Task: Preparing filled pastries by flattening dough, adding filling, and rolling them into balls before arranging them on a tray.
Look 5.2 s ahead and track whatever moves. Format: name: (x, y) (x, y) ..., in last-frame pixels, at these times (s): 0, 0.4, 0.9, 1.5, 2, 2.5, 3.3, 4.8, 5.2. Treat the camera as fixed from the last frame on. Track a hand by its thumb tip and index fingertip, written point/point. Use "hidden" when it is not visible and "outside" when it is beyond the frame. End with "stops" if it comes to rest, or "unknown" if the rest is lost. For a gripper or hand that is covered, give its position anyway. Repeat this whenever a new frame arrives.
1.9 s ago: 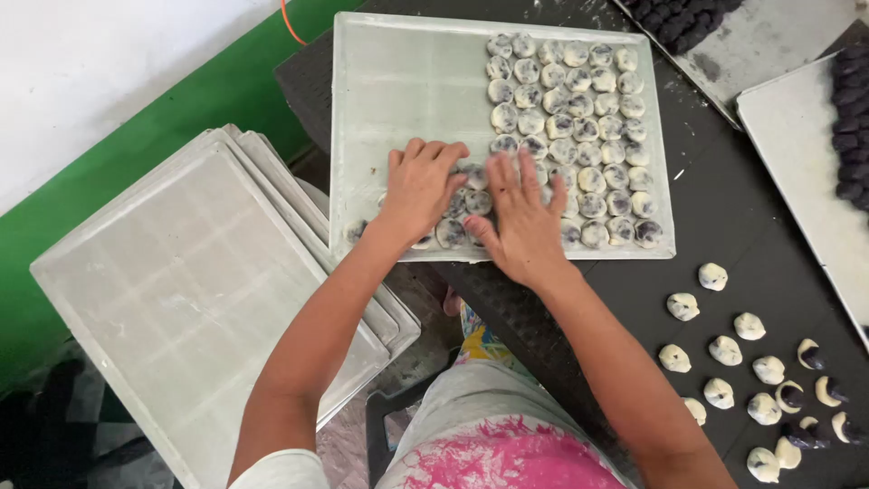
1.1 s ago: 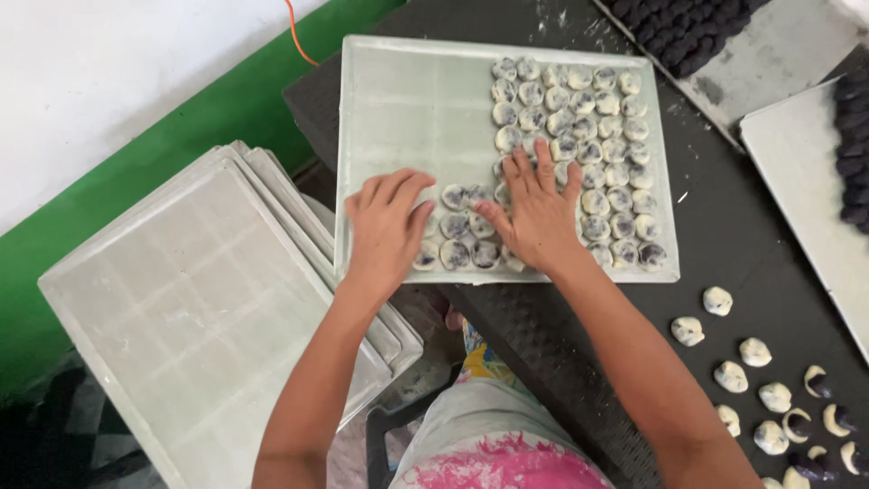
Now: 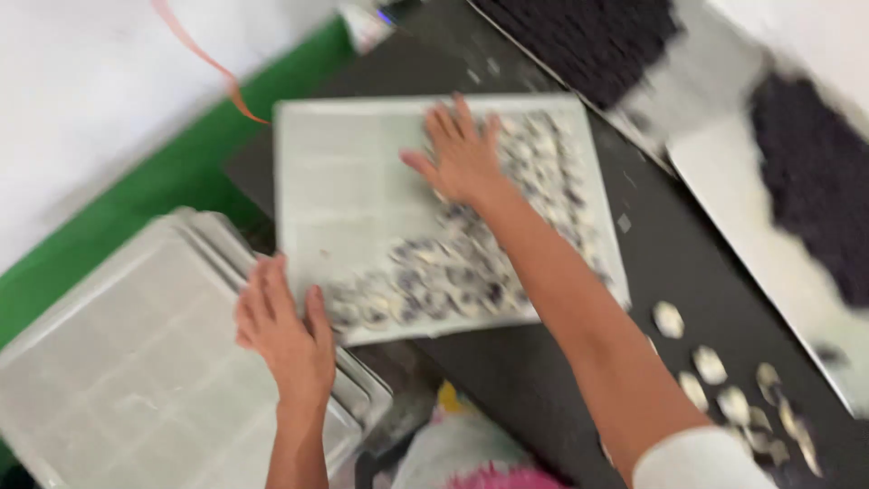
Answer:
filled dough ball: (668, 321) (667, 333) (680, 318) (367, 265) (364, 264) (365, 258) hidden (368, 258) (368, 258)
filled dough ball: (645, 361) (645, 361) (653, 351) (328, 262) (332, 253) (343, 258) hidden (345, 260) (340, 262)
left hand: (311, 290)/(279, 260) (625, 388)/(623, 368) (646, 369)/(654, 358) (321, 263)/(320, 256) (326, 249)/(322, 239) (340, 255)/(332, 250) (346, 257)/(348, 236) (341, 255)/(342, 245) (328, 250)/(335, 236)
right hand: (405, 152)/(429, 112) (660, 298)/(662, 278) (675, 315)/(691, 313) (377, 264)/(376, 253) (377, 316)/(395, 250) (366, 249)/(360, 244) (325, 324)/(351, 256) (364, 325)/(392, 256) (331, 337)/(362, 263)

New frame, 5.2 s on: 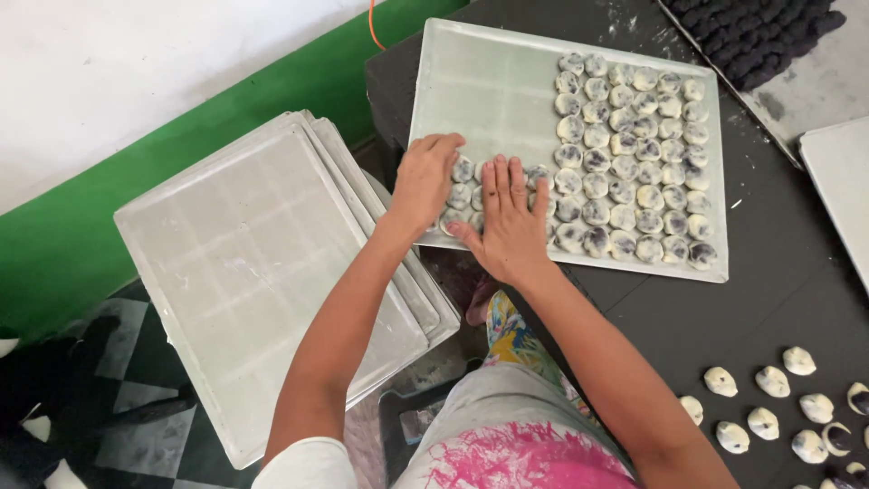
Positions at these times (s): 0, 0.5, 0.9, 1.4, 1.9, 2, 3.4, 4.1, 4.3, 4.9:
filled dough ball: (798, 360) (798, 360) (798, 360) (798, 360) (798, 360) (798, 360) (798, 360) (800, 343) (680, 261) (484, 147)
filled dough ball: (773, 382) (773, 382) (773, 382) (773, 382) (773, 382) (773, 382) (773, 382) (787, 376) (696, 310) (464, 142)
filled dough ball: (720, 382) (720, 382) (721, 378) (600, 239) (536, 150) (543, 146) hidden (548, 153) stops
filled dough ball: (690, 409) (690, 409) (703, 418) (569, 212) (512, 147) (518, 143) hidden (519, 150) stops
left hand: (457, 152)/(464, 142) (516, 190)/(510, 160) (714, 421)/(712, 410) (568, 220)/(564, 211) (519, 150)/(508, 137) (524, 145)/(514, 134) (609, 151)/(616, 127) (783, 381)/(791, 373) (662, 271)/(676, 262) (466, 142)/(469, 132)
right hand: (447, 228)/(488, 169) (496, 212)/(518, 159) (720, 375)/(722, 346) (587, 236)/(596, 223) (528, 144)/(532, 133) (531, 145)/(537, 134) (503, 191)/(518, 145) (800, 346)/(816, 340) (677, 259)/(681, 238) (479, 142)/(474, 133)

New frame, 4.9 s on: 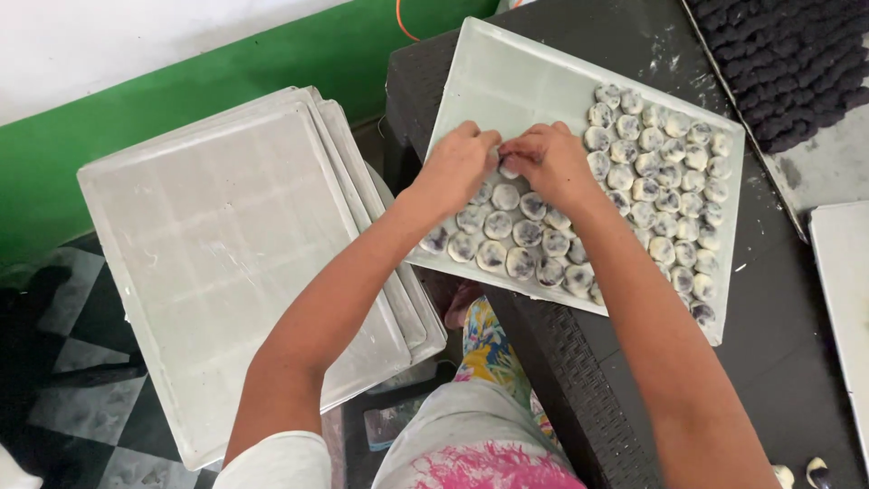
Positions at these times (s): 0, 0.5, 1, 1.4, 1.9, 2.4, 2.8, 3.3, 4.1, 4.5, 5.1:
filled dough ball: (782, 477) (782, 477) (782, 477) (782, 477) (782, 477) (782, 477) (782, 477) (774, 441) (567, 154) (567, 145) hidden
filled dough ball: (732, 487) (732, 487) (732, 487) (732, 487) (732, 487) (732, 487) (732, 487) outside (545, 147) (543, 144) hidden
left hand: (493, 159)/(497, 149) (496, 174)/(495, 153) (503, 169)/(507, 154) (498, 175)/(505, 152) (498, 156)/(513, 131) (478, 127)/(471, 79) (752, 407)/(769, 396) outside/(760, 488) (549, 149)/(546, 136) (543, 141)/(549, 122) (558, 156)/(557, 136)
right hand: (506, 161)/(502, 150) (523, 217)/(565, 170) (494, 215)/(539, 158) (473, 220)/(516, 162) (466, 214)/(515, 161) (446, 216)/(488, 157) (674, 362)/(683, 333) (759, 441)/(783, 434) (561, 152)/(564, 139) (575, 143)/(575, 128) (578, 159)/(580, 144)

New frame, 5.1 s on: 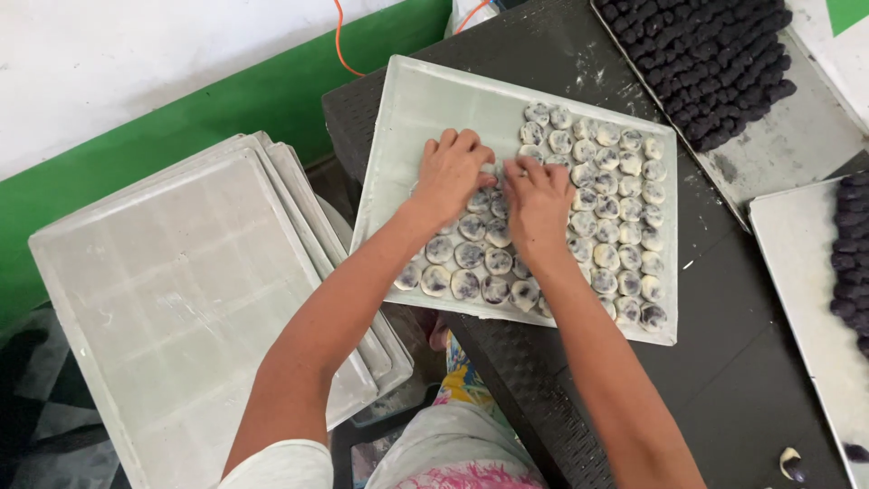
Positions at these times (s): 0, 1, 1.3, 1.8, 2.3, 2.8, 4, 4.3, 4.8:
filled dough ball: hidden outside (606, 417) (513, 289) (429, 172) (427, 166) hidden hidden hidden
filled dough ball: hidden outside outside (468, 183) (452, 167) hidden hidden hidden hidden
left hand: (492, 180)/(488, 161) outside/(713, 474) outside (443, 172)/(441, 151) (435, 176)/(432, 151) (429, 163)/(430, 153) outside outside outside
right hand: (507, 183)/(507, 168) (749, 485)/(751, 466) outside (470, 183)/(475, 170) (455, 162)/(457, 152) (414, 215)/(444, 160) outside outside outside

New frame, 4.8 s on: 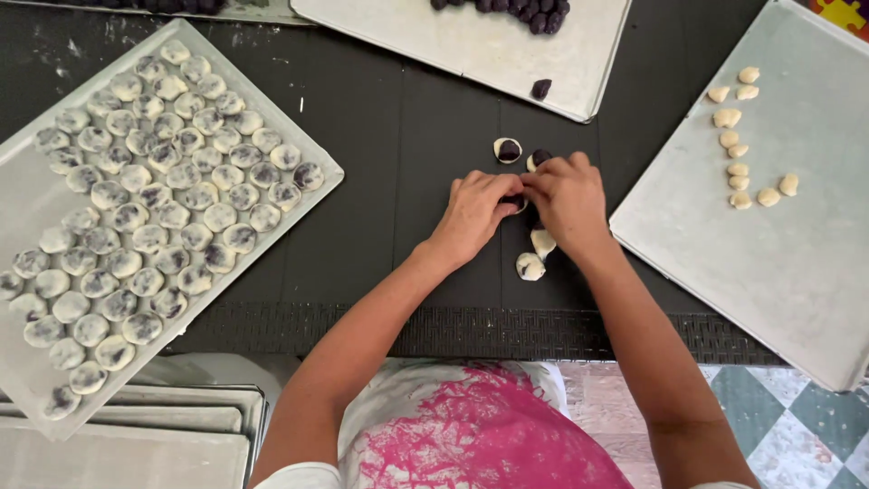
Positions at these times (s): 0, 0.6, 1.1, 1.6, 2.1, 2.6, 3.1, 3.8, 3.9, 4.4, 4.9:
dough round with purple filling: (515, 202) (516, 207) (501, 221) (473, 264) (465, 267) (463, 263) stops
purple filling lump: (534, 223) (534, 223) (534, 223) (534, 223) (534, 223) (534, 223) (534, 223) (543, 224) (542, 225) (547, 244) hidden
left hand: (518, 209)/(521, 190) (516, 219)/(511, 199) (516, 232)/(512, 226) (477, 246)/(478, 250) (457, 276)/(465, 239) (456, 275)/(461, 255) (399, 255)/(386, 234) (541, 249)/(532, 234) (549, 236)/(538, 216) (542, 248)/(539, 241) (539, 251)/(537, 232)
right hand: (524, 189)/(524, 179) (515, 220)/(519, 200) (501, 234)/(511, 217) (473, 275)/(475, 258) (460, 267)/(466, 266) (459, 269)/(464, 263) (408, 242)/(402, 191) (560, 233)/(556, 227) (560, 231)/(558, 225) (565, 232)/(560, 227) (537, 256)/(534, 249)

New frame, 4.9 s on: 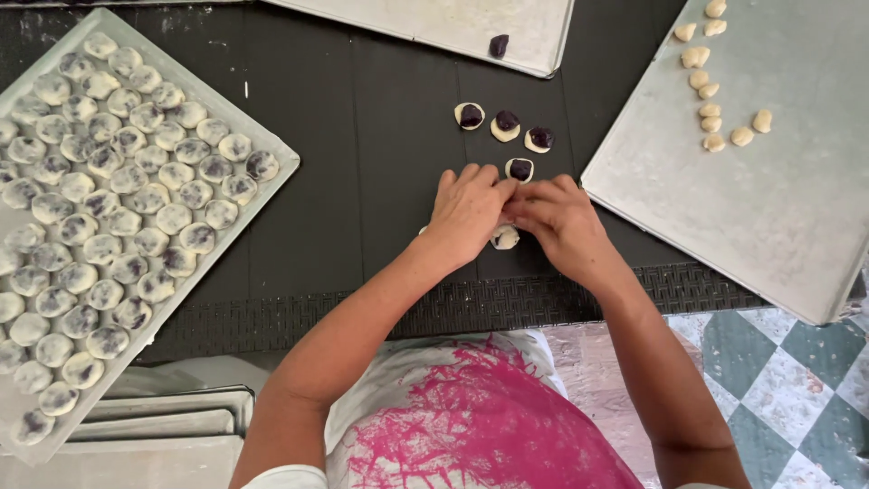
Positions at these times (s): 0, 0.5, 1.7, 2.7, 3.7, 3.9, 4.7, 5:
pale dough round: (506, 213) (493, 207) (361, 275) (357, 277) (366, 263) stops
left hand: (513, 215)/(508, 196) (492, 216)/(494, 199) (346, 287)/(340, 250) (353, 287)/(348, 280) (482, 120)/(476, 109) (474, 121)/(471, 98) (478, 123)/(465, 104) (474, 132)/(460, 108)
right hand: (509, 220)/(505, 213) (498, 213)/(497, 199) (356, 276)/(364, 275) (364, 283)/(367, 281) (481, 105)/(476, 97) (479, 107)/(483, 105) (466, 115)/(467, 114) (468, 132)/(472, 116)

